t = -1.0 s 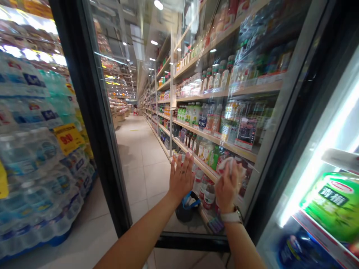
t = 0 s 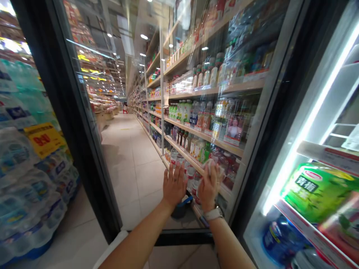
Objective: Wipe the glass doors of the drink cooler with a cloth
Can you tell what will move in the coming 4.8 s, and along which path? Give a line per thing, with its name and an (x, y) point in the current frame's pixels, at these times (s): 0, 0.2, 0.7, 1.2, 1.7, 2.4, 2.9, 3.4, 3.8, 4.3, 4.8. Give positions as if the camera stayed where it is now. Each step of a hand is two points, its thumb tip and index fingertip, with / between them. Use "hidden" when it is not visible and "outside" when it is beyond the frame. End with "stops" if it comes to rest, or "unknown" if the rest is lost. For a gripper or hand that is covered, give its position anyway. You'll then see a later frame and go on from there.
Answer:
white cloth: (212, 170) (197, 175) (207, 173) (238, 166) (204, 171) (195, 175) (210, 170) (236, 167) (188, 176) (237, 167) (204, 174)
right hand: (206, 179)/(204, 166) (198, 183)/(191, 173) (200, 184)/(197, 171) (228, 173)/(235, 161) (203, 181)/(198, 169) (196, 183)/(191, 173) (201, 182)/(200, 170) (229, 176)/(234, 164) (189, 188)/(181, 178) (229, 176)/(237, 165) (204, 182)/(200, 171)

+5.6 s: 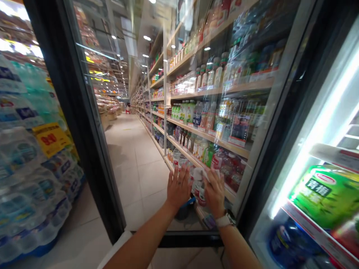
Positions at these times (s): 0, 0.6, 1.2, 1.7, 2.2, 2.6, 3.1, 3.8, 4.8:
white cloth: (203, 176) (197, 177) (234, 171) (216, 173) (206, 177) (223, 171) (196, 182) (193, 182) (194, 179)
right hand: (209, 185)/(200, 176) (195, 188)/(189, 178) (225, 182)/(230, 169) (211, 185)/(205, 174) (200, 185)/(197, 174) (222, 180)/(219, 168) (192, 191)/(186, 181) (191, 189)/(186, 178) (191, 188)/(183, 179)

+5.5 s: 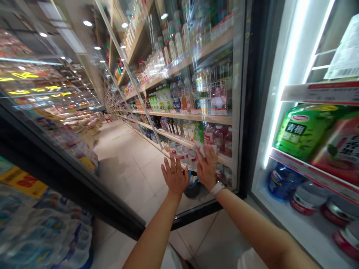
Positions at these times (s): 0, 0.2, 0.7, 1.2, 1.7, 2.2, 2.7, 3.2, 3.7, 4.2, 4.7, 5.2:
white cloth: (205, 152) (189, 162) (230, 137) (193, 158) (211, 150) (227, 141) (185, 159) (190, 158) (195, 185) (195, 204) (161, 190) (158, 161)
left hand: (185, 168)/(177, 157) (183, 169)/(176, 158) (185, 167)/(177, 157) (183, 168)/(177, 157) (184, 167)/(177, 158) (184, 167)/(177, 157) (181, 168)/(177, 159) (196, 180)/(193, 164) (195, 184)/(192, 177) (201, 199)/(198, 186) (157, 180)/(158, 176) (172, 168)/(162, 148)
right hand: (199, 162)/(195, 151) (189, 172)/(179, 167) (221, 149)/(225, 136) (196, 166)/(187, 159) (204, 160)/(199, 149) (219, 150)/(216, 137) (188, 169)/(179, 159) (200, 166)/(192, 153) (200, 178)/(199, 155) (204, 180)/(204, 175) (210, 176)/(222, 192) (195, 158)/(196, 144)

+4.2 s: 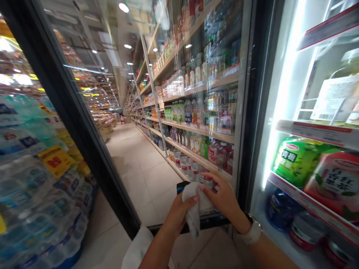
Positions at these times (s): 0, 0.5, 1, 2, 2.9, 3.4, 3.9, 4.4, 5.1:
white cloth: (193, 202) (167, 184) (167, 162) (179, 169) (177, 171) (152, 148) (134, 148) (153, 165) (134, 159)
left hand: (199, 197)/(198, 189) (166, 175)/(166, 174) (178, 171)/(173, 152) (180, 176)/(188, 167) (173, 175)/(183, 165) (158, 155)/(153, 140) (140, 153)/(129, 140) (155, 170)/(158, 160) (144, 163)/(136, 154)
right hand: (203, 183)/(204, 180) (209, 181)/(217, 197) (198, 166)/(201, 153) (197, 166)/(201, 155) (198, 169)/(200, 158) (173, 158)/(163, 145) (155, 149)/(147, 133) unknown

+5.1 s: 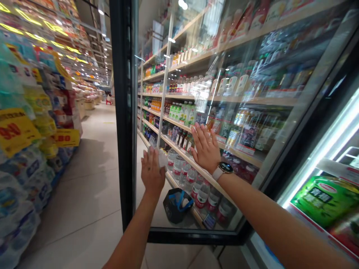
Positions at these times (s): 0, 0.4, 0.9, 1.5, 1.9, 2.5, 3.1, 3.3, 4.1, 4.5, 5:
white cloth: (157, 158) (184, 173) (185, 169) (181, 170) (155, 160) (154, 158) (146, 155) (178, 163) (184, 165) (156, 159) (144, 156)
left hand: (167, 167)/(164, 153) (184, 176)/(191, 166) (190, 178)/(191, 163) (185, 177)/(185, 164) (166, 164)/(154, 153) (166, 162)/(154, 151) (158, 159)/(144, 148) (181, 169)/(178, 157) (186, 171)/(189, 160) (168, 164)/(156, 152) (156, 161)/(145, 149)
right hand: (190, 147)/(193, 129) (190, 151)/(191, 134) (193, 167)/(192, 151) (189, 164)/(189, 149) stops

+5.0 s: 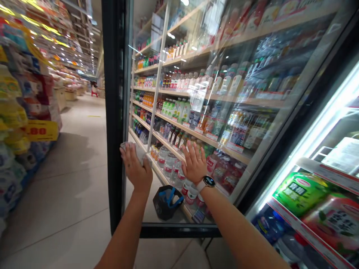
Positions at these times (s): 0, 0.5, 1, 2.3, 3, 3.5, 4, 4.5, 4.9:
white cloth: (134, 152) (168, 163) (176, 164) (178, 167) (171, 165) (159, 158) (170, 160) (175, 169) (154, 158)
left hand: (148, 158)/(136, 145) (171, 170)/(172, 158) (180, 171)/(181, 158) (180, 173)/(178, 161) (174, 174)/(177, 161) (165, 166)/(161, 152) (170, 167)/(176, 156) (170, 174)/(175, 164) (159, 167)/(160, 155)
right hand: (182, 161)/(182, 146) (183, 161)/(183, 146) (184, 162)/(182, 146) (184, 161)/(183, 147) (184, 162)/(182, 148) (184, 161)/(182, 147) (178, 177)/(177, 166) (177, 176)/(177, 164) (193, 174)/(190, 161)

